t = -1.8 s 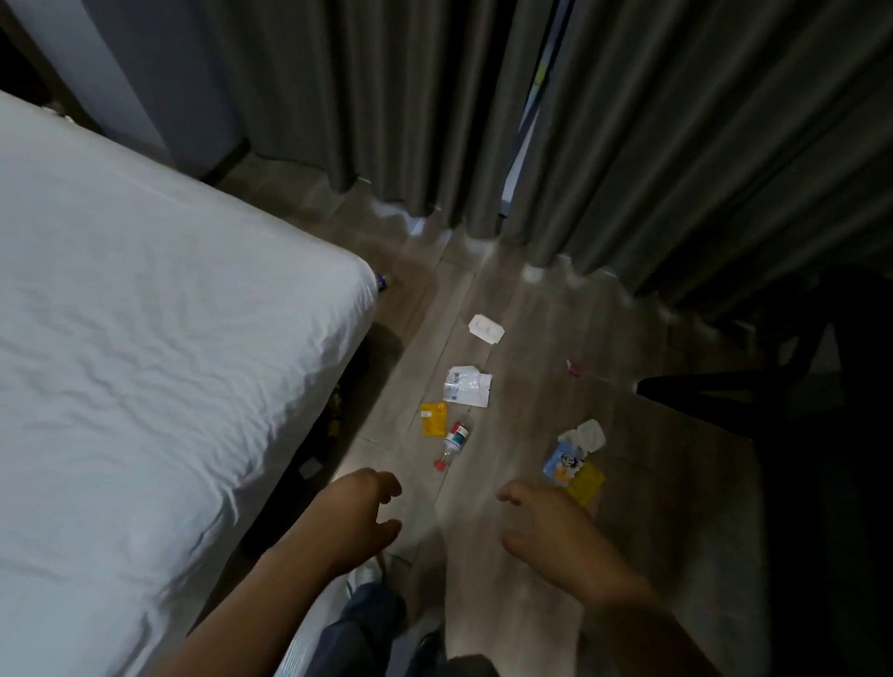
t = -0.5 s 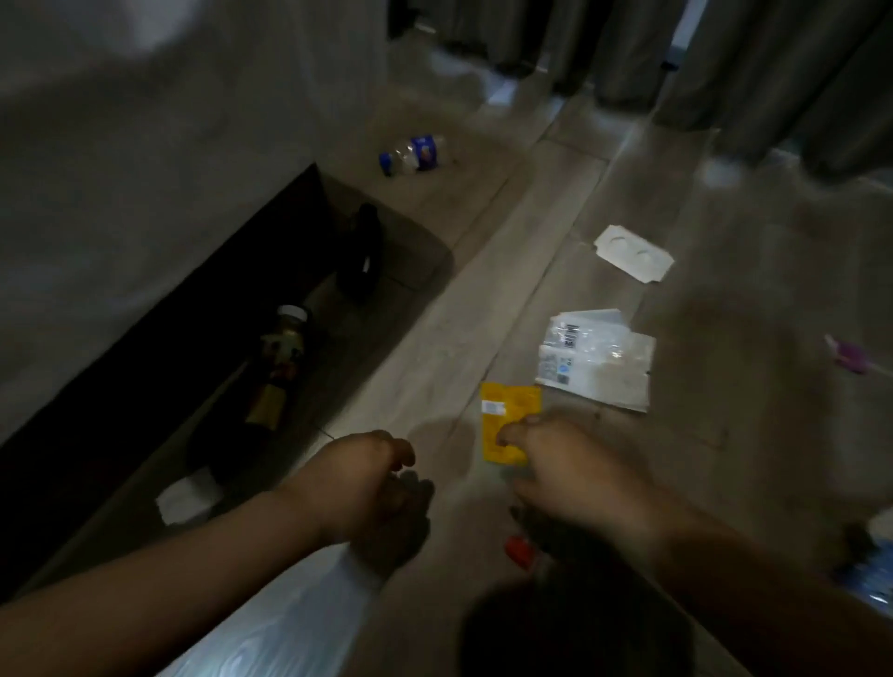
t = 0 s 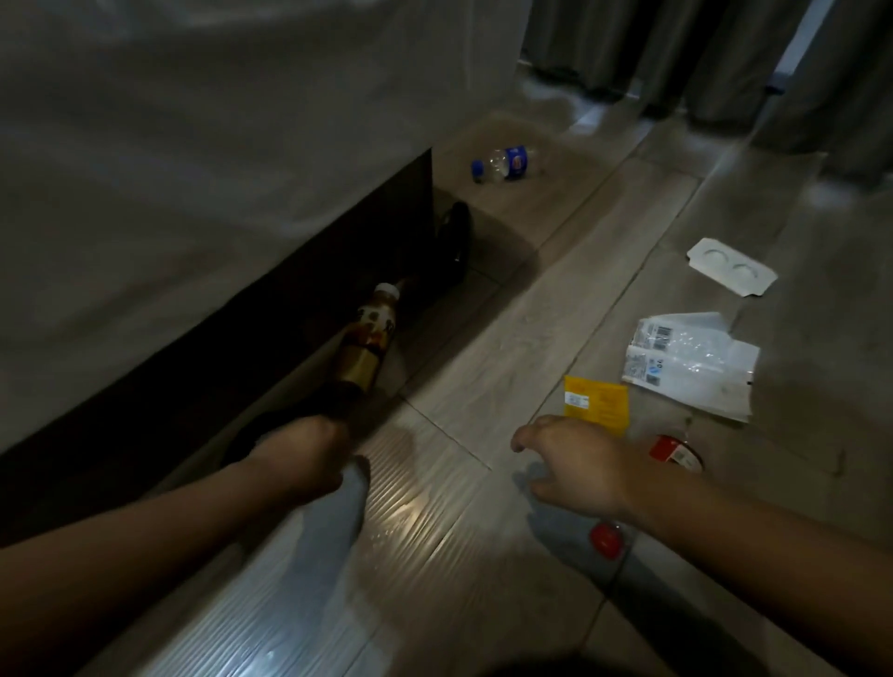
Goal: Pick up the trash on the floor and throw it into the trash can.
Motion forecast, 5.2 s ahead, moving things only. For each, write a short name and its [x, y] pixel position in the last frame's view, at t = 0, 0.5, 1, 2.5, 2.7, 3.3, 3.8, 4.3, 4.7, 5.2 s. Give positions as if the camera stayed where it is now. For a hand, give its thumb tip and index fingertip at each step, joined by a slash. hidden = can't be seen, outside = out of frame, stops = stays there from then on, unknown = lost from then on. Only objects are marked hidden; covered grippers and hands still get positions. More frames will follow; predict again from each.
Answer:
white tissue: [308, 443] [336, 442] [363, 441] hidden hidden hidden hidden [492, 452] [505, 441] [498, 440]
small yellow wrapper: [597, 403] [597, 403] [597, 403] [546, 437] [546, 440] [534, 418] [562, 419] stops
white printed plastic pouch: [692, 364] [692, 364] [692, 364] [692, 364] [689, 358] [559, 383] [575, 378] [563, 383] stops
left hand: [343, 462]/[350, 439] [323, 475]/[318, 423] [368, 456]/[365, 426] [524, 436]/[525, 392] [525, 440]/[534, 373] [520, 423]/[504, 390] [539, 432]/[525, 332] [547, 432]/[505, 364] [509, 457]/[511, 371] [509, 458]/[515, 413]
right hand: [521, 471]/[503, 431] [494, 482]/[475, 442] [504, 488]/[483, 448] [663, 404]/[673, 378] [659, 405]/[667, 399] [578, 451]/[562, 433] [631, 476]/[685, 408] [600, 486]/[668, 414] stops

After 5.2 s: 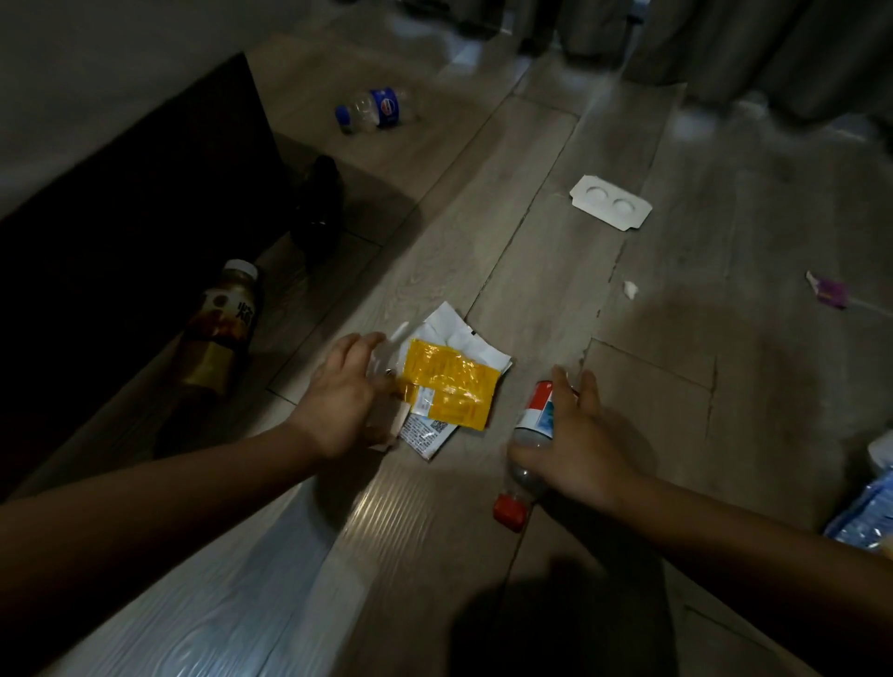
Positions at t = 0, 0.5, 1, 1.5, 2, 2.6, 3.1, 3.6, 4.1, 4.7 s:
white tissue: [389, 417] [431, 395] [431, 414] [441, 323] hidden hidden hidden hidden hidden hidden
small yellow wrapper: [451, 384] [471, 396] [459, 400] [473, 299] hidden hidden hidden hidden hidden hidden
white printed plastic pouch: [452, 338] [452, 338] [449, 361] [454, 335] hidden hidden hidden hidden hidden hidden
clear bottle with red cap: [532, 448] [532, 448] [541, 437] [645, 277] hidden hidden hidden hidden hidden hidden
left hand: [400, 435]/[404, 385] [443, 386]/[426, 369] [440, 414]/[387, 324] [447, 312]/[422, 283] unknown
right hand: [504, 447]/[554, 359] [498, 449]/[546, 358] [513, 465]/[560, 360] [580, 376]/[630, 307] unknown

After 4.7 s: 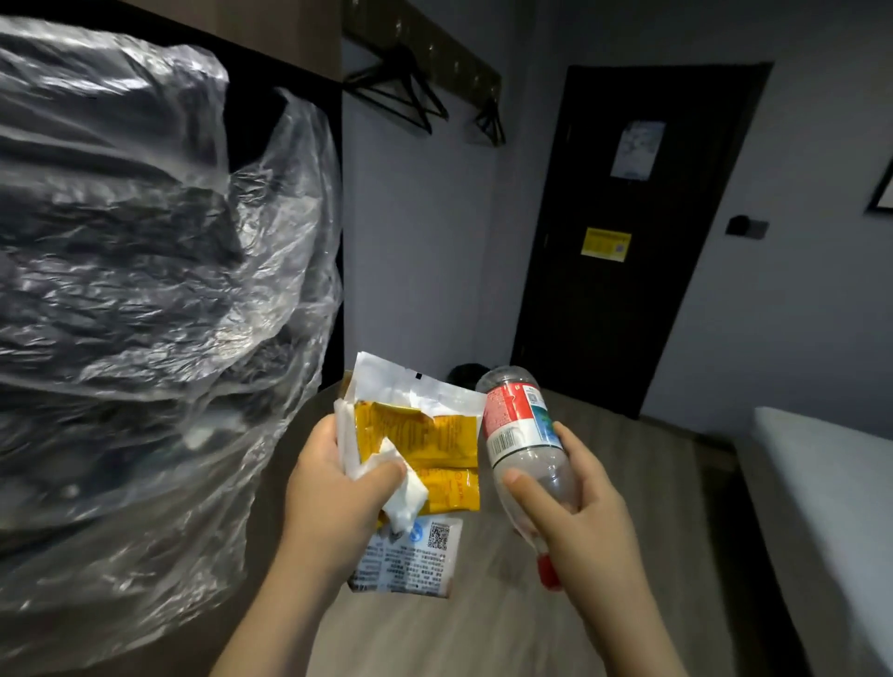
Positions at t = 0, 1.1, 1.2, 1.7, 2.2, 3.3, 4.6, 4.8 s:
white tissue: [400, 489] [503, 349] [508, 345] [506, 322] [487, 311] hidden [458, 403] [458, 403]
small yellow wrapper: [426, 454] [511, 346] [516, 342] [513, 321] [489, 310] [459, 368] [451, 404] [450, 404]
white printed plastic pouch: [412, 533] [502, 378] [507, 373] [507, 345] [488, 330] [463, 373] [450, 397] [449, 396]
clear bottle with red cap: [527, 458] [587, 332] [585, 328] [559, 299] [540, 285] [502, 326] [484, 367] [474, 365]
left hand: [404, 461]/[388, 441] [518, 317]/[514, 304] [521, 313]/[517, 301] [515, 292]/[510, 284] [500, 282]/[495, 278] [467, 327]/[458, 328] [467, 370]/[463, 372] [468, 365]/[463, 367]
right hand: [512, 480]/[552, 419] [581, 324]/[599, 314] [579, 320]/[596, 311] [555, 291]/[569, 283] [538, 276]/[547, 273] [498, 313]/[504, 316] [484, 356]/[488, 357] [485, 354]/[486, 356]

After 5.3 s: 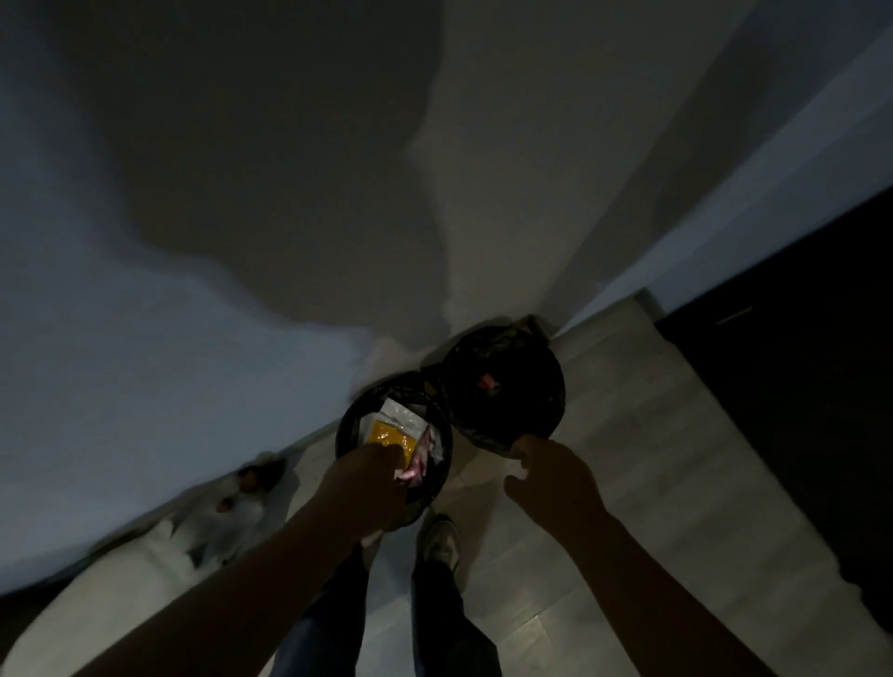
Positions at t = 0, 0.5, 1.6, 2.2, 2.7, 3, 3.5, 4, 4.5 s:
left hand: [407, 477]/[403, 451] outside unknown
right hand: [505, 471]/[514, 435] [294, 628]/[289, 594] unknown

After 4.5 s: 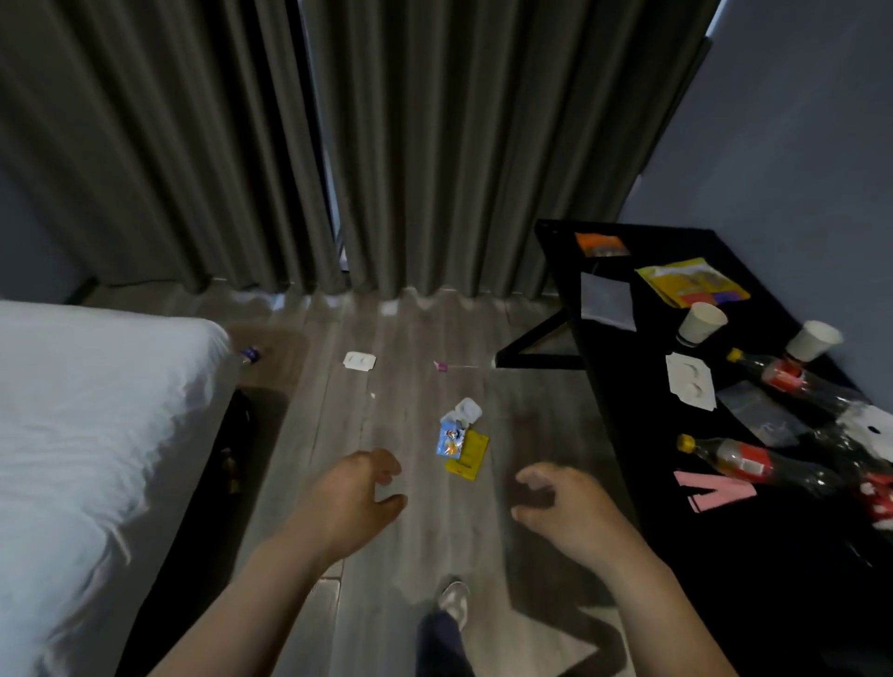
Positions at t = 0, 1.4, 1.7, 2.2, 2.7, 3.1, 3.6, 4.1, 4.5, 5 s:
small purple candy wrapper: [440, 366] [440, 366] [440, 366] [440, 366] [440, 366] [440, 366] [440, 366] [440, 366] [445, 367] [412, 362]
left hand: [407, 492]/[403, 462] [423, 300]/[421, 300] [424, 334]/[421, 333] [392, 390]/[390, 386] [377, 401]/[372, 395] [383, 400]/[380, 395] [400, 389]/[401, 386] [437, 365]/[438, 360] [447, 371]/[446, 356] [423, 372]/[425, 372]
right hand: [514, 518]/[514, 488] [474, 312]/[483, 309] [472, 335]/[478, 334] [425, 384]/[425, 378] [419, 402]/[415, 393] [425, 403]/[422, 397] [436, 393]/[435, 386] [453, 389]/[453, 381] [455, 392]/[455, 385] [447, 394]/[447, 386]

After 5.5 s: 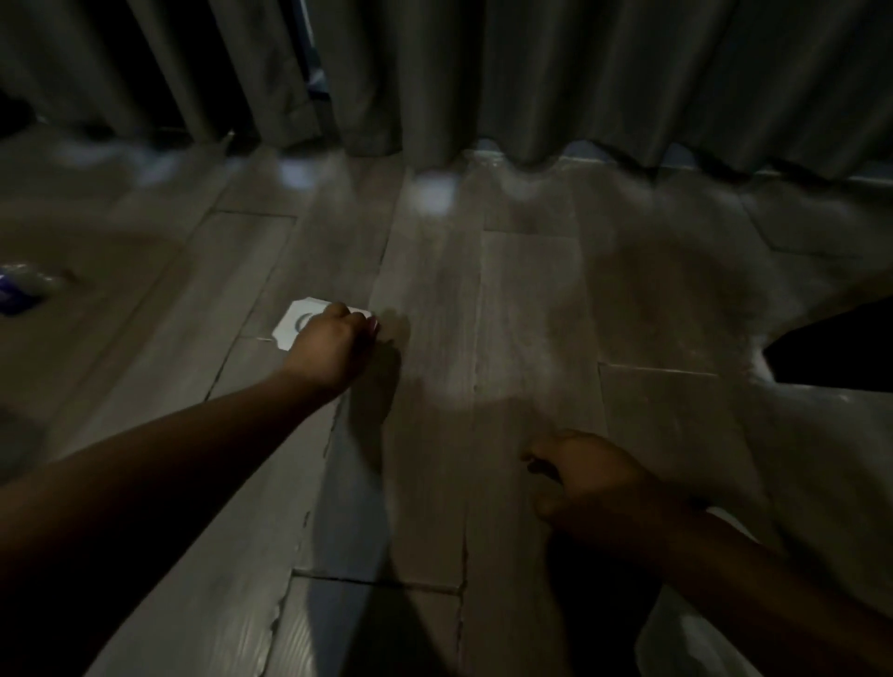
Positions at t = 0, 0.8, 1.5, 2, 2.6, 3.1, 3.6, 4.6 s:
small purple candy wrapper: [374, 327] [376, 324] [557, 482] [596, 499] [600, 500] [610, 523] [539, 521] [531, 514]
flat white two-dimple tray: [307, 321] [317, 325] [493, 474] [501, 507] [485, 463] [493, 471] [524, 479] [529, 482]
blue cartoon snack packet: outside outside outside outside outside outside [689, 621] [648, 537]
white double-cup plastic container: [691, 621] [691, 621] [691, 621] [691, 621] [691, 621] [691, 621] outside outside
left hand: [370, 334]/[360, 339] [362, 364]/[355, 310] [503, 523]/[509, 468] [592, 491]/[577, 447] [597, 499]/[588, 454] [615, 493]/[602, 474] [530, 496]/[524, 439] [541, 534]/[528, 448]
right hand: [525, 494]/[511, 442] [484, 475]/[477, 429] [636, 549]/[618, 490] [717, 571]/[702, 515] [766, 643]/[748, 576] outside/[713, 668] [763, 616]/[759, 548] [625, 586]/[691, 502]

